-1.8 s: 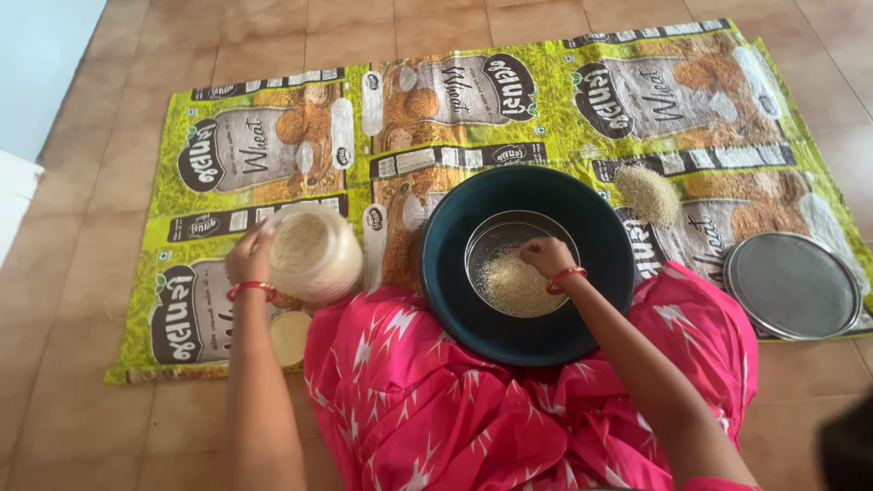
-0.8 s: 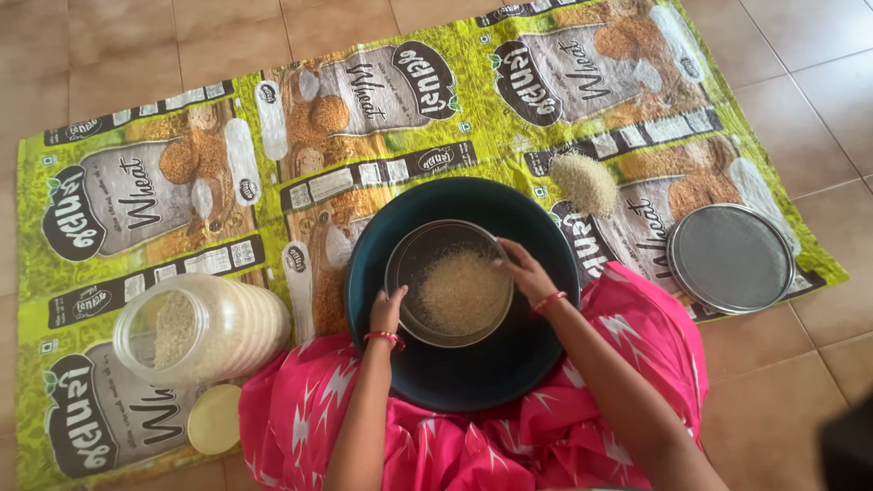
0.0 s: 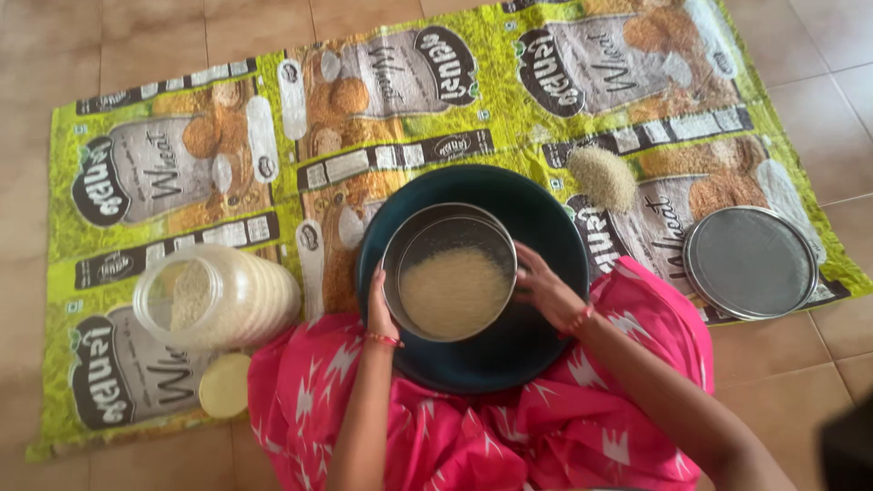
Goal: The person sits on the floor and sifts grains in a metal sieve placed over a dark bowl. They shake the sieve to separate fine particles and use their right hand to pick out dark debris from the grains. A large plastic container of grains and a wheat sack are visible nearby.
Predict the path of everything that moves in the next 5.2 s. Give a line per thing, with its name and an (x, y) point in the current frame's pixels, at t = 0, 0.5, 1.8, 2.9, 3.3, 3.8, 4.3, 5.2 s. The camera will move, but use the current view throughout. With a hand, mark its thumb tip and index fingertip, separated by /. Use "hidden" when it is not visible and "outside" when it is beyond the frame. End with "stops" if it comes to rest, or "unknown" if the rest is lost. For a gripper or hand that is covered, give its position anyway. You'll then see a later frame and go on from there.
round metal sieve with grains: (449, 271) (479, 262) (451, 275) (476, 266) (450, 281) (453, 288) (453, 307) (450, 312)
left hand: (391, 278)/(393, 260) (391, 280)/(397, 259) (377, 279)/(394, 260) (389, 286)/(402, 269) (371, 290)/(385, 271) (378, 312)/(384, 298) (437, 297)/(420, 275) (504, 339)/(479, 294)
right hand: (525, 264)/(519, 238) (537, 231)/(510, 231) (534, 238)/(506, 240) (545, 232)/(513, 234) (514, 251)/(500, 249) (515, 250)/(499, 251) (506, 283)/(495, 261) (503, 286)/(489, 263)

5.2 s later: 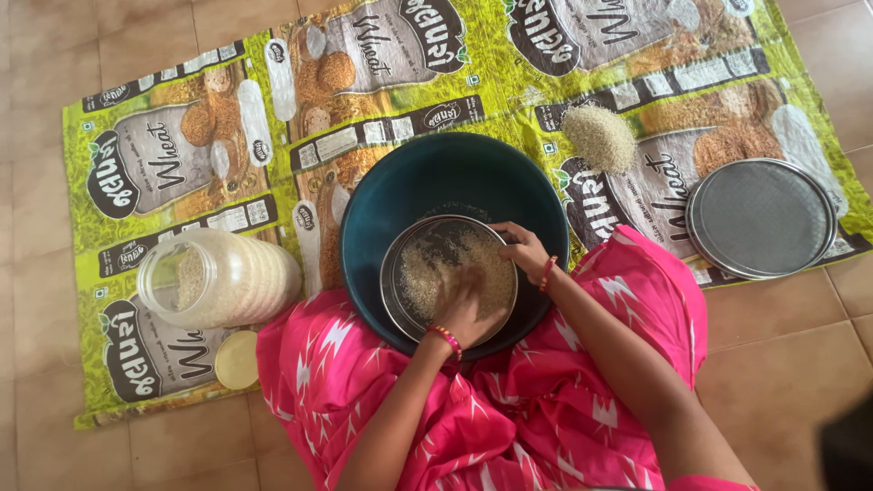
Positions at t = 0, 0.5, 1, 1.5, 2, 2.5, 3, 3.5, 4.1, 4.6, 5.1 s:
round metal sieve with grains: (449, 281) (448, 279) (449, 255) (469, 238) (434, 238) (414, 243) (445, 236) (463, 238) (418, 255) (464, 235) (470, 236)
left hand: (502, 308)/(478, 263) (502, 286)/(473, 247) (387, 274)/(370, 260) (377, 270)/(394, 256) (355, 255)/(374, 242) (344, 258)/(365, 241) (356, 258)/(374, 238) (364, 267)/(387, 252) (343, 263)/(368, 250) (367, 261)/(391, 247) (364, 267)/(389, 252)
right hand: (503, 253)/(490, 229) (502, 251)/(490, 229) (507, 242)/(501, 220) (512, 220)/(509, 215) (517, 218)/(499, 214) (519, 210)/(488, 212) (527, 201)/(489, 203) (527, 204)/(490, 207) (515, 214)/(485, 221) (535, 199)/(497, 202) (533, 200)/(500, 203)

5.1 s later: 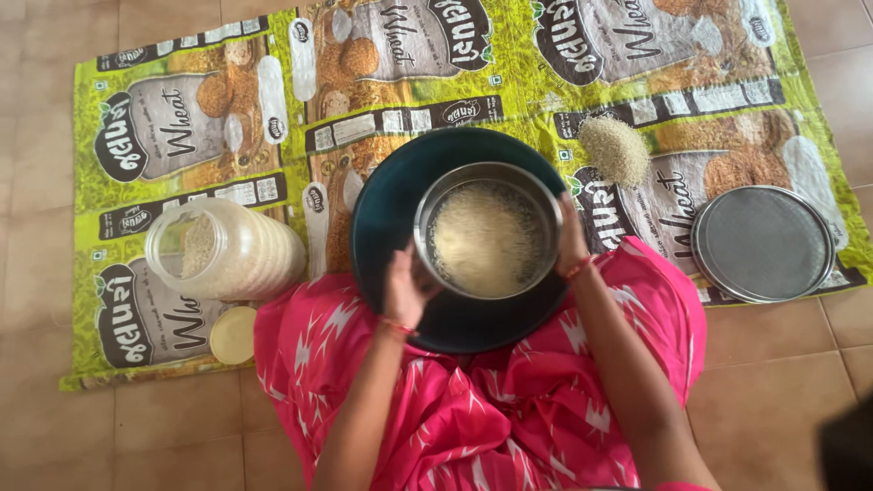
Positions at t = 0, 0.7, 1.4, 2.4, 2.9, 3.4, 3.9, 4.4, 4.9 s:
round metal sieve with grains: (488, 230) (468, 238) (431, 244) (472, 244) (466, 269) (464, 281) stops
left hand: (381, 252)/(406, 240) (375, 253)/(400, 240) (357, 245)/(383, 234) (387, 268)/(401, 253) (428, 286)/(405, 255) (459, 282)/(457, 261) (500, 309)/(507, 294) (498, 268)/(491, 231) (488, 276)/(490, 256)
right hand: (556, 200)/(520, 201) (550, 207)/(515, 211) (545, 216)/(507, 219) (521, 229)/(518, 215) (518, 250)/(510, 224) (512, 255)/(499, 228) stops

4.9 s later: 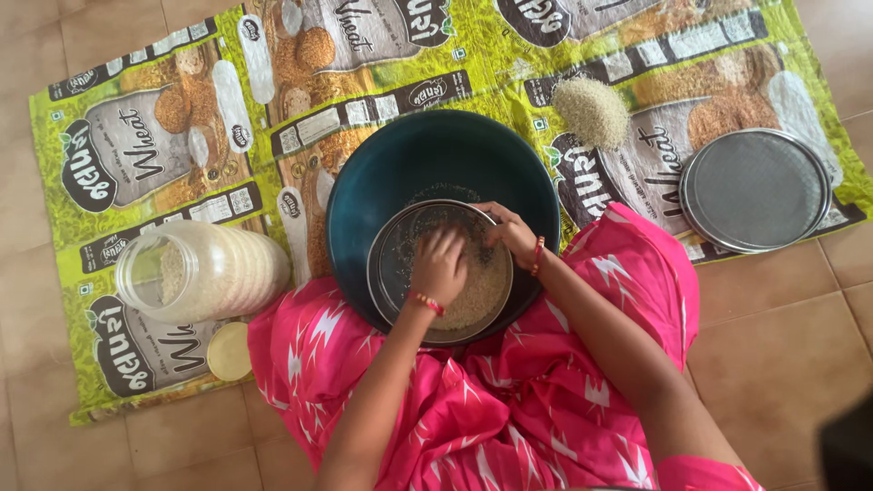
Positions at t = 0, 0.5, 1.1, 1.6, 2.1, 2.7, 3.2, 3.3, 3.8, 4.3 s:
left hand: (467, 260)/(467, 239) (481, 269)/(481, 244) (450, 258)/(417, 227) (476, 281)/(445, 236) (505, 294)/(485, 245) (478, 272)/(459, 236) (474, 266)/(456, 238) stops

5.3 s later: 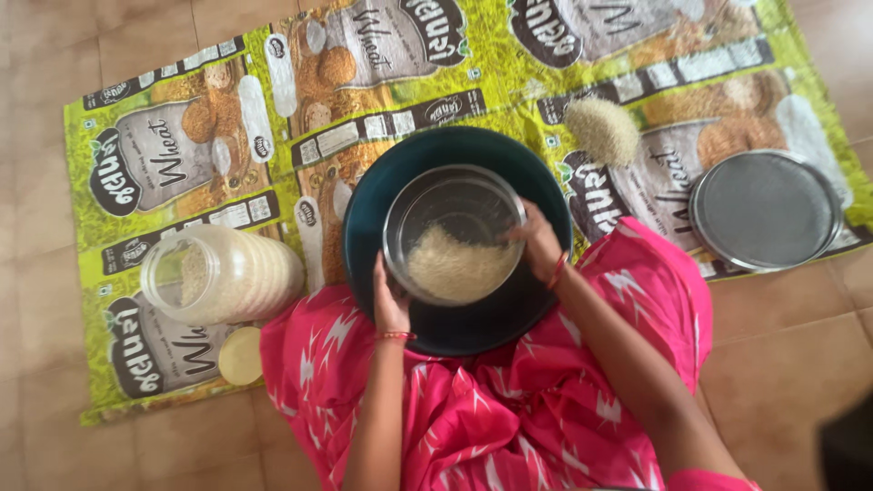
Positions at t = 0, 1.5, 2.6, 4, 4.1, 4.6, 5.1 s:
round metal sieve with grains: (454, 236) (430, 241) (470, 231) (444, 239) (484, 228) (464, 229) (482, 246)
left hand: (374, 266)/(378, 250) (348, 242)/(375, 232) (365, 256)/(393, 243) (364, 246)/(393, 232) (373, 251)/(399, 232) (377, 245)/(403, 229) (434, 270)/(416, 235)
right hand: (505, 237)/(506, 202) (536, 216)/(500, 208) (552, 200)/(518, 193) (557, 204)/(513, 200) (562, 201)/(524, 191) (561, 198)/(528, 190) (539, 249)/(543, 212)

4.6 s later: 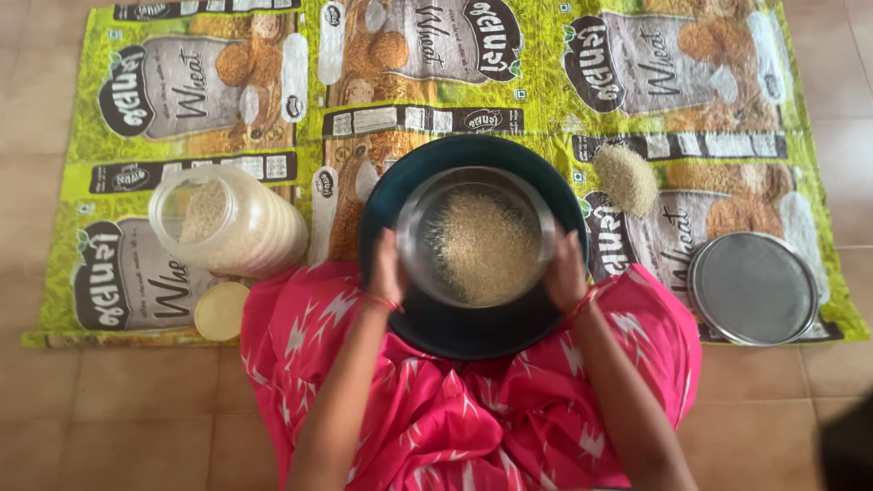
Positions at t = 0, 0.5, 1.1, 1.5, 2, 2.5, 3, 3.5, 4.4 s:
round metal sieve with grains: (476, 237) (481, 258) (485, 266) (488, 267) stops
left hand: (390, 233)/(415, 224) (431, 271)/(420, 233) (432, 266)/(431, 226) (432, 265)/(434, 227) (436, 268)/(439, 228) stops
right hand: (574, 229)/(542, 215) (532, 273)/(543, 240) (506, 281)/(530, 263) (494, 272)/(501, 248) (474, 285)/(462, 261) (488, 271)/(469, 263) (516, 315)/(500, 314) (532, 279)/(525, 257) (500, 282)/(502, 280)

